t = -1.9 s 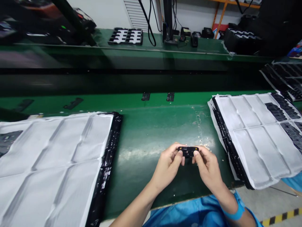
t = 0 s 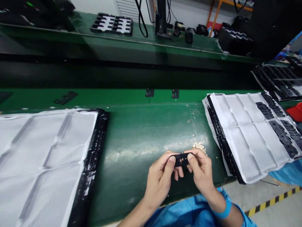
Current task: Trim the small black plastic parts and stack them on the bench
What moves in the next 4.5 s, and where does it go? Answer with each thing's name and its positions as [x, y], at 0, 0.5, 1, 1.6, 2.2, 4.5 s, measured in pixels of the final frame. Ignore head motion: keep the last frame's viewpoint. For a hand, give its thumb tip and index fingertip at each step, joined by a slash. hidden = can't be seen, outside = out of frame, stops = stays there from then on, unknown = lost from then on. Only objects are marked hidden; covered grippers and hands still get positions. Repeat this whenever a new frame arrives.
small black plastic plate: [181, 160] [179, 161] [177, 161] [155, 140] [151, 123] [151, 123]
small black plastic plate: [150, 93] [150, 93] [150, 93] [150, 93] [150, 93] [184, 154]
left hand: [177, 155]/[183, 162] [175, 157]/[181, 164] [172, 157]/[179, 162] [149, 136]/[152, 141] [151, 100]/[150, 101] unknown
right hand: [189, 153]/[183, 157] [186, 153]/[183, 160] [183, 154]/[179, 158] [174, 153]/[171, 153] [188, 157]/[175, 154] [187, 150]/[181, 153]

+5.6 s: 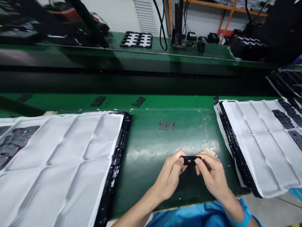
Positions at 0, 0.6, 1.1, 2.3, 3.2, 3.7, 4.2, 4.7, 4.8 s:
small black plastic plate: [191, 160] [190, 161] [191, 158] [191, 154] [190, 157] [189, 159] [191, 162] [189, 163] [189, 163]
left hand: [183, 155]/[184, 170] [182, 158]/[183, 170] [183, 154]/[184, 167] [184, 155]/[190, 159] [185, 151]/[188, 160] [184, 152]/[185, 165] [187, 157]/[190, 166] stops
right hand: [196, 158]/[196, 171] [196, 159]/[195, 170] [197, 158]/[194, 166] [198, 154]/[195, 160] [196, 157]/[194, 165] [196, 159]/[192, 159] [198, 157]/[194, 160] [196, 157]/[194, 161] [196, 158]/[192, 160]

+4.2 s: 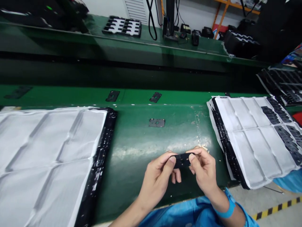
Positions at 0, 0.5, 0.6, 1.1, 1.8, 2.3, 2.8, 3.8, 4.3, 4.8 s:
small black plastic plate: [182, 160] [180, 162] [180, 161] [177, 160] [176, 163] [175, 164] [175, 166] [155, 127] [157, 124] [157, 124]
small black plastic plate: [113, 96] [113, 96] [113, 96] [113, 96] [113, 96] [113, 96] [113, 96] [113, 96] [113, 96] [140, 86]
left hand: [177, 156]/[181, 164] [177, 158]/[180, 167] [176, 157]/[179, 165] [173, 157]/[177, 162] [171, 160]/[179, 165] [170, 162]/[179, 169] [169, 161]/[177, 170] [151, 126]/[153, 124] [146, 109]/[144, 108] [160, 95]/[157, 93]
right hand: [190, 154]/[185, 158] [188, 154]/[185, 159] [187, 156]/[183, 158] [183, 158]/[180, 157] [182, 153]/[178, 161] [182, 157]/[176, 160] [180, 156]/[176, 163] [176, 162]/[168, 167] [180, 164]/[169, 167] [179, 165]/[171, 168]

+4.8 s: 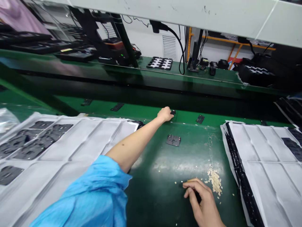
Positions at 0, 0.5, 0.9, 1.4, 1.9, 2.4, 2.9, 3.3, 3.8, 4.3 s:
small black plastic plate: [173, 113] [196, 180] [215, 177] [232, 177] [245, 182] [254, 182] [270, 186] [265, 184] [263, 185] [267, 186]
pile of small beige scraps: [215, 182] [215, 182] [215, 182] [215, 182] [221, 188] [220, 184] [216, 175] [221, 186] [219, 182] [224, 186]
left hand: [180, 115]/[178, 113] [193, 178]/[186, 191] [165, 172]/[159, 155] [205, 184]/[200, 159] [222, 172]/[219, 152] [221, 174]/[222, 157] [231, 217]/[236, 202] [222, 182]/[223, 165] [215, 184]/[212, 160] [211, 192]/[206, 163]
right hand: [190, 187]/[182, 190] [198, 178]/[195, 170] [219, 176]/[218, 176] [236, 177]/[235, 179] [246, 183]/[245, 184] [254, 185]/[252, 187] [272, 190]/[271, 194] [265, 187]/[264, 191] [262, 187]/[261, 190] [264, 188]/[263, 192]

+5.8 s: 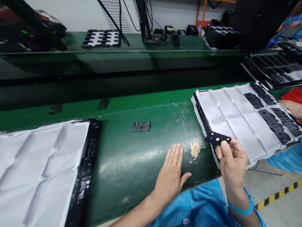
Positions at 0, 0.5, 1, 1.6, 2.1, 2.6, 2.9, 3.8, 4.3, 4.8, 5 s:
small black plastic plate: [218, 139] [213, 138] [193, 143] [169, 157] [168, 155] [169, 153] [170, 153] stops
left hand: [193, 171]/[187, 147] [190, 181]/[193, 160] [177, 159]/[180, 142] [163, 161]/[167, 170] [161, 159]/[164, 170] [162, 158]/[167, 165] [164, 157]/[169, 163] [166, 159]/[170, 167] [167, 154]/[170, 166] [163, 148]/[170, 161] [163, 148]/[170, 160]
right hand: [222, 141]/[222, 144] [218, 140]/[218, 142] [198, 143]/[198, 145] [176, 149]/[172, 157] [175, 150]/[171, 156] [176, 147]/[173, 155] [178, 148]/[174, 154] [178, 149]/[176, 157] [182, 151]/[175, 153] [180, 154]/[173, 158] [179, 155]/[172, 162]

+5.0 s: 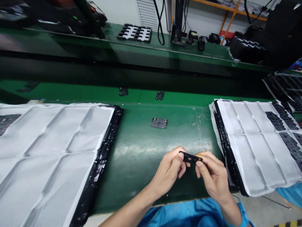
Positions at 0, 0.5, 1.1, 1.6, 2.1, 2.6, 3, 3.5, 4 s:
small black plastic plate: [191, 158] [190, 157] [200, 154] [203, 151] [204, 151] [211, 146] [217, 146] [192, 150] [190, 156]
left hand: [184, 151]/[187, 164] [183, 153]/[187, 164] [193, 149]/[195, 160] [196, 148]/[200, 156] [197, 146]/[200, 156] [201, 155]/[205, 156] [201, 156]/[206, 145] [194, 151]/[193, 156] [189, 157]/[190, 166]
right hand: [198, 162]/[191, 167] [198, 159]/[192, 163] [206, 156]/[203, 165] [211, 154]/[207, 164] [212, 154]/[206, 162] [220, 150]/[213, 154] [222, 150]/[216, 154] [212, 156]/[205, 150] [199, 155]/[195, 146]

